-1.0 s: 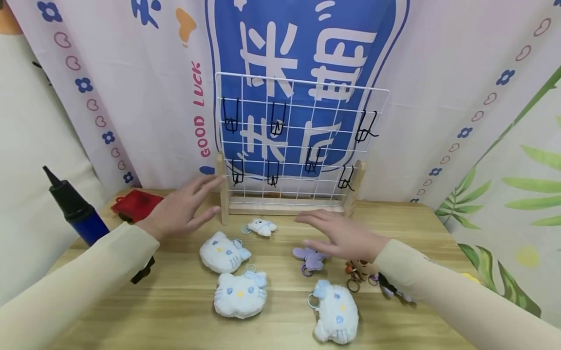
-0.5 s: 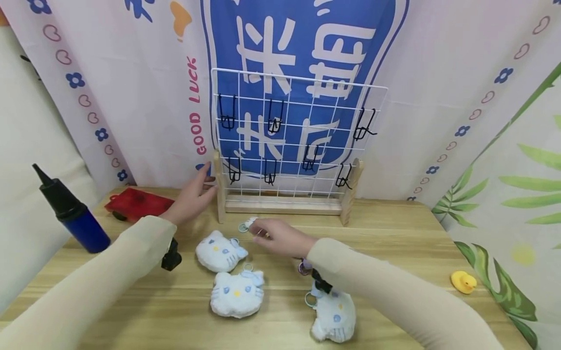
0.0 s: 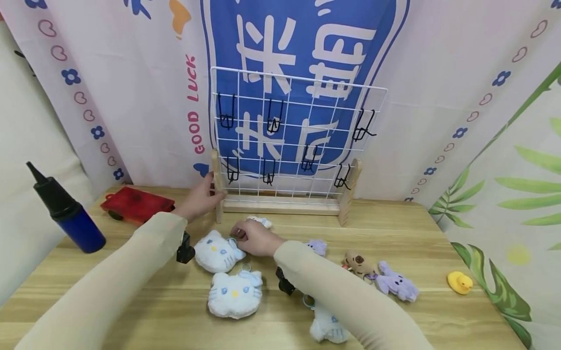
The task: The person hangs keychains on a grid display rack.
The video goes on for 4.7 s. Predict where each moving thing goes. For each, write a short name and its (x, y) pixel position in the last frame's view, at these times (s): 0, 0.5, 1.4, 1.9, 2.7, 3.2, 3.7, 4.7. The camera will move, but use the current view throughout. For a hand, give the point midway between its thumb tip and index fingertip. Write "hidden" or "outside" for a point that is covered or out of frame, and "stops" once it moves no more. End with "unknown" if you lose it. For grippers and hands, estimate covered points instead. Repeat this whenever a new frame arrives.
white cat plush keychain: (217, 254) (215, 253) (214, 255) (218, 249) (240, 213) (233, 178) (223, 163) (224, 163)
right hand: (227, 239) (226, 243) (233, 233) (231, 219) (232, 173) (228, 136) (221, 123) (221, 129)

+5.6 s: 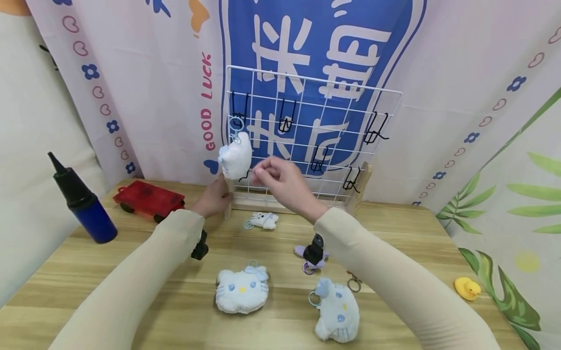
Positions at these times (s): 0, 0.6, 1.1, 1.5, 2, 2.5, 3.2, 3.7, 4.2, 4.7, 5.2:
white cat plush keychain: (242, 290) (242, 290) (234, 297) (232, 298) (231, 297) (230, 298) (235, 295) (235, 295) (236, 284) (245, 247) (246, 216)
right hand: (246, 174) (250, 255) (243, 275) (242, 279) (244, 279) (244, 286) (244, 279) (246, 262) (240, 251) (244, 219) (244, 190)

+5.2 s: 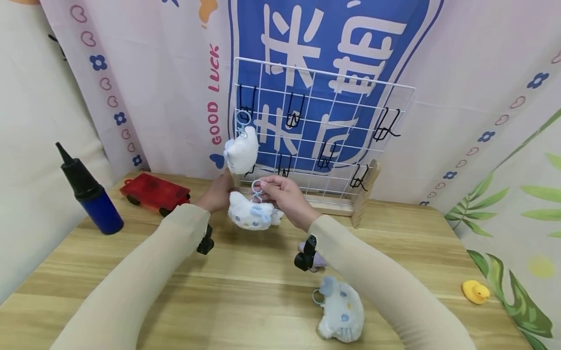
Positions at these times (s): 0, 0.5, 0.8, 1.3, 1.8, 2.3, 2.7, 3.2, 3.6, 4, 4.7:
small white dog keychain: (276, 217) (276, 217) (276, 217) (276, 217) (276, 217) (276, 217) (276, 217) hidden hidden hidden (292, 238)
right hand: (250, 185) (243, 176) (242, 176) (241, 180) (245, 187) (254, 193) (255, 196) (255, 208) (260, 217) (261, 222) (264, 225)

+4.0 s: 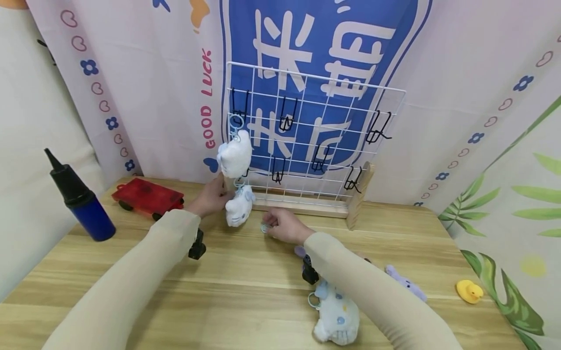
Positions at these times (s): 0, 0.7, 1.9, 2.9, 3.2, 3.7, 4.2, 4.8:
small white dog keychain: hidden (285, 242) (288, 243) (289, 182) (286, 161) (285, 160) (286, 161) (284, 156)
left hand: (226, 182) (223, 189) stops
right hand: (256, 225) (259, 229) (277, 220) (287, 151) (288, 129) (286, 128) (287, 136) (288, 155)

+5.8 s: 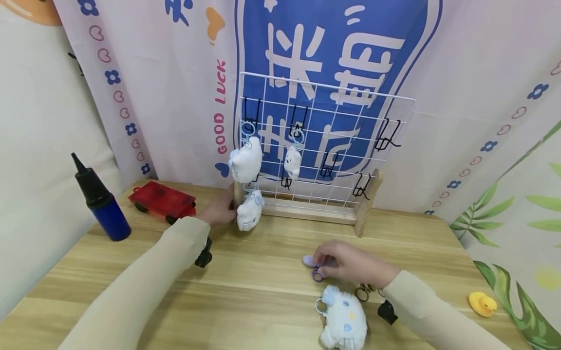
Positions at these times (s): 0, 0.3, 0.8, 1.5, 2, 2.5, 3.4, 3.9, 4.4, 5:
purple plush keychain: (317, 261) (320, 260) (321, 259) (320, 258) (323, 262) (322, 254) (299, 228) (282, 210) (279, 203) (278, 204)
right hand: (308, 268) (308, 276) (308, 275) (308, 271) (314, 260) (319, 244) (304, 210) (288, 197) (283, 191) (283, 190)

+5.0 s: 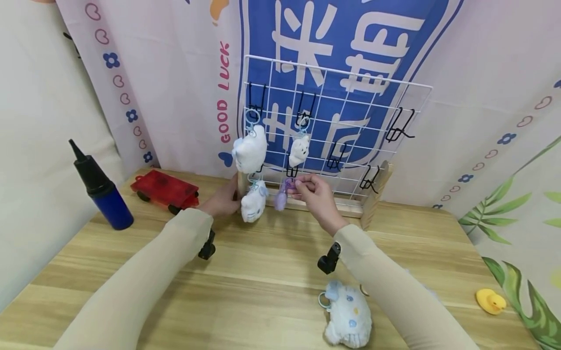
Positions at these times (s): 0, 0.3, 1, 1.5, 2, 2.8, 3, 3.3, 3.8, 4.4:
white cat plush keychain: (348, 314) (348, 314) (348, 314) (348, 314) (349, 319) (359, 326) (359, 327) (359, 327) (354, 327) (349, 326)
right hand: (288, 182) (290, 183) (312, 215) (313, 267) (315, 298) (318, 308) (317, 306) (315, 303) (312, 300) (314, 289)

